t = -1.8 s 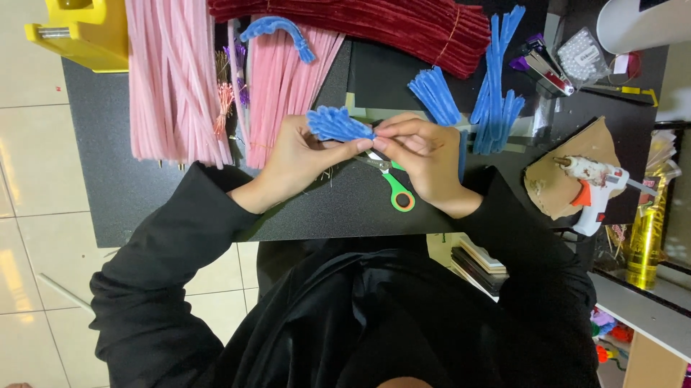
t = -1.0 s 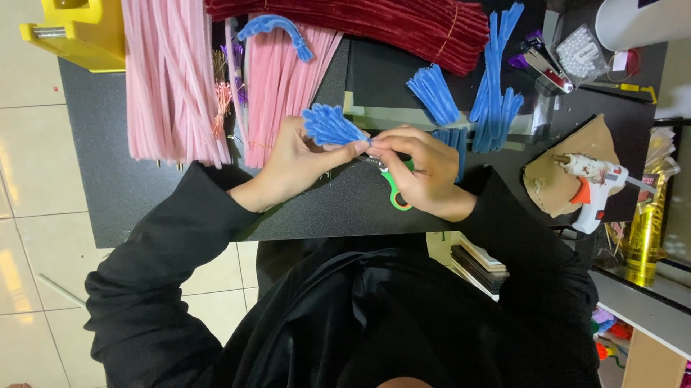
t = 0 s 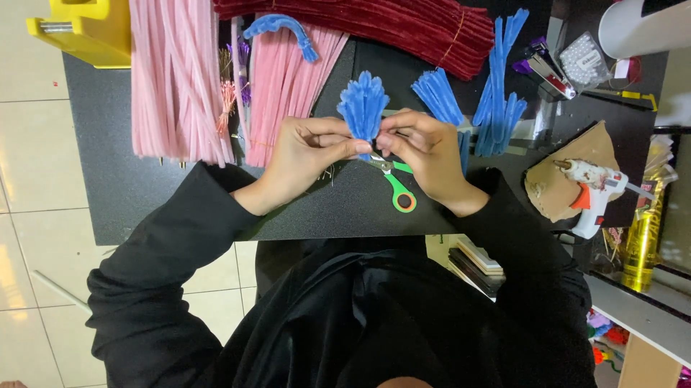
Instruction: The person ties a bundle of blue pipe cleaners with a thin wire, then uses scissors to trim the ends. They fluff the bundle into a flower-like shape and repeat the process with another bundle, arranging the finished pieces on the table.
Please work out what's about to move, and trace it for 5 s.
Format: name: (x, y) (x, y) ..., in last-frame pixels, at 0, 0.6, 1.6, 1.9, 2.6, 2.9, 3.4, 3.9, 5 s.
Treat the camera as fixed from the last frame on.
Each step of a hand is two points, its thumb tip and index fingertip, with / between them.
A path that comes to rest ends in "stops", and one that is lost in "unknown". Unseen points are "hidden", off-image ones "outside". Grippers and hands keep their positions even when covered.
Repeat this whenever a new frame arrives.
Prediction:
fan-shaped blue pipe cleaner bundle: (364, 111) (374, 130) (386, 134) (386, 142) (382, 150) (378, 157) (376, 161) (373, 171) (370, 152)
left hand: (370, 148)/(371, 134) (372, 165)/(368, 157) (377, 155)/(396, 157) (375, 166)/(391, 168) (373, 172)/(383, 187) (376, 173)/(386, 189) (377, 172)/(387, 190) (381, 176)/(388, 195) (372, 162)/(378, 183)
right hand: (378, 137)/(379, 128) (366, 156)/(376, 146) (369, 150)/(376, 147) (359, 154)/(363, 175) (363, 152)/(366, 167) (364, 157)/(350, 140) (372, 155)/(358, 138) (372, 150)/(348, 139) (367, 150)/(351, 136)

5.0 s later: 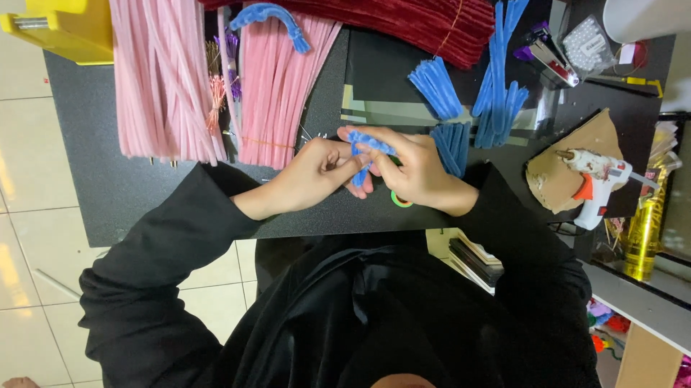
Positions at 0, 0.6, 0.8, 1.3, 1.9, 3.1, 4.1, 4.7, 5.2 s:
fan-shaped blue pipe cleaner bundle: (366, 148) (368, 139) (362, 123) (357, 129) (353, 151) (355, 157) (350, 178) (354, 170) (357, 159)
left hand: (368, 158)/(375, 179) (368, 151)/(382, 165) (362, 148)/(381, 134) (367, 146)/(371, 138) (365, 172)/(377, 145) (366, 169)/(372, 148) (362, 178)/(368, 165) (361, 179)/(372, 159) (364, 182)/(386, 141)
right hand: (363, 145)/(346, 132) (392, 132)/(380, 89) (394, 126)/(395, 83) (364, 147)/(363, 144) (372, 160)/(370, 164) (372, 157)/(364, 171) (370, 171)/(364, 173) (372, 166)/(366, 172) (376, 158)/(367, 162)

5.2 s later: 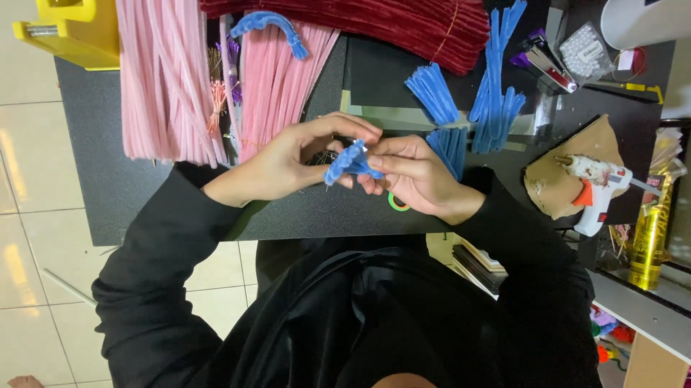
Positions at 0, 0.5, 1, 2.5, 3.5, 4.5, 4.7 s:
fan-shaped blue pipe cleaner bundle: (351, 162) (344, 170) (343, 170) (351, 160) (358, 129) (352, 146) (347, 155)
left hand: (356, 183)/(377, 144) (356, 177)/(364, 166) (357, 174)/(361, 167) (353, 184)/(365, 150) (354, 141)/(351, 128) (359, 164)/(370, 148) (358, 176)/(368, 158)
right hand: (371, 161)/(362, 164) (364, 164)/(354, 170) (363, 164)/(359, 171) (372, 157)/(362, 161) (371, 140)/(360, 138) (373, 154)/(362, 157) (369, 162)/(357, 167)

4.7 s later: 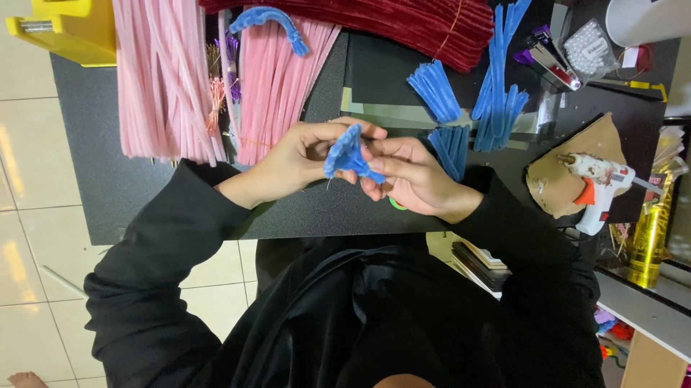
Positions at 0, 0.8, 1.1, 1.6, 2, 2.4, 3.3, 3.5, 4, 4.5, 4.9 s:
fan-shaped blue pipe cleaner bundle: (349, 154) (354, 135) (362, 138) (362, 160) (363, 160) (366, 164) (368, 134) (363, 123) (368, 126) (361, 126) (368, 144)
left hand: (359, 176)/(369, 158) (361, 144)/(359, 125) (367, 166)/(372, 153) (366, 173)/(373, 189) (367, 174)/(375, 189) (369, 178)/(375, 194) (365, 166)/(383, 161) (360, 154)/(381, 155) (355, 149)/(365, 175) (352, 148)/(362, 178) (356, 159)/(362, 189)
right hand: (370, 161)/(359, 166) (370, 141)/(378, 108) (371, 142)/(378, 130) (359, 155)/(348, 139) (360, 154)/(348, 138) (368, 155)/(362, 130) (377, 145)/(351, 123) (378, 139)/(365, 124) (365, 148)/(371, 144) (358, 152)/(373, 146) (361, 160)/(375, 155)

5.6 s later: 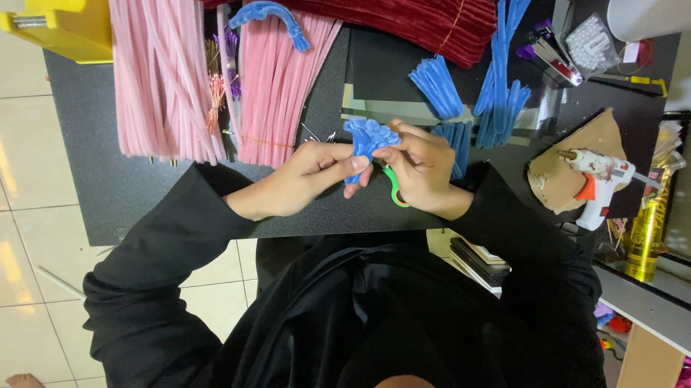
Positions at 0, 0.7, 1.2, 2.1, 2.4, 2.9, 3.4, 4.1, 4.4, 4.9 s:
fan-shaped blue pipe cleaner bundle: (367, 142) (372, 132) (376, 125) (382, 130) (376, 149) (379, 130) (372, 141) (363, 146) (385, 129) (359, 148)
left hand: (364, 159)/(367, 190) (369, 152)/(377, 164) (365, 146)/(369, 125) (366, 145)/(370, 125) (363, 152)/(366, 143) (365, 145)/(367, 118) (363, 145)/(367, 135) (364, 149)/(376, 123) (369, 150)/(365, 95) (347, 166)/(383, 121)
right hand: (377, 144)/(379, 155) (375, 147)/(366, 136) (372, 134)/(373, 141) (371, 149)/(386, 96) (364, 178)/(367, 121) (368, 150)/(394, 102) (362, 159)/(382, 106) (361, 163)/(375, 130) (376, 140)/(389, 119) (355, 173)/(363, 163)

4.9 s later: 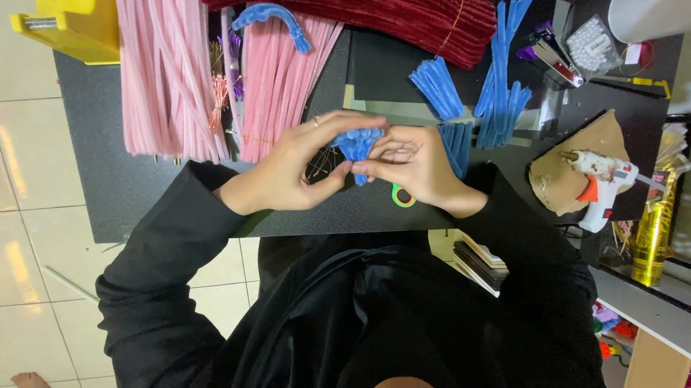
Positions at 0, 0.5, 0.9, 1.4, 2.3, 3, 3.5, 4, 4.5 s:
fan-shaped blue pipe cleaner bundle: (358, 147) (360, 157) (376, 132) (368, 137) (365, 122) (369, 107) (361, 101) (367, 110) (366, 114)
left hand: (346, 164)/(381, 119) (348, 175)/(388, 134) (310, 122)/(332, 95) (350, 145)/(364, 119) (337, 133)/(352, 83) (358, 138)/(362, 116) (345, 133)/(347, 104) (348, 141)/(350, 118) (352, 151)/(357, 124)
right hand: (355, 171)/(362, 161) (363, 164)/(359, 151) (366, 143)/(376, 125) (358, 152)/(366, 135) (364, 152)/(365, 151) (367, 134)/(372, 125) (392, 123)/(397, 118) (395, 108)/(395, 115) (378, 121)/(391, 116)

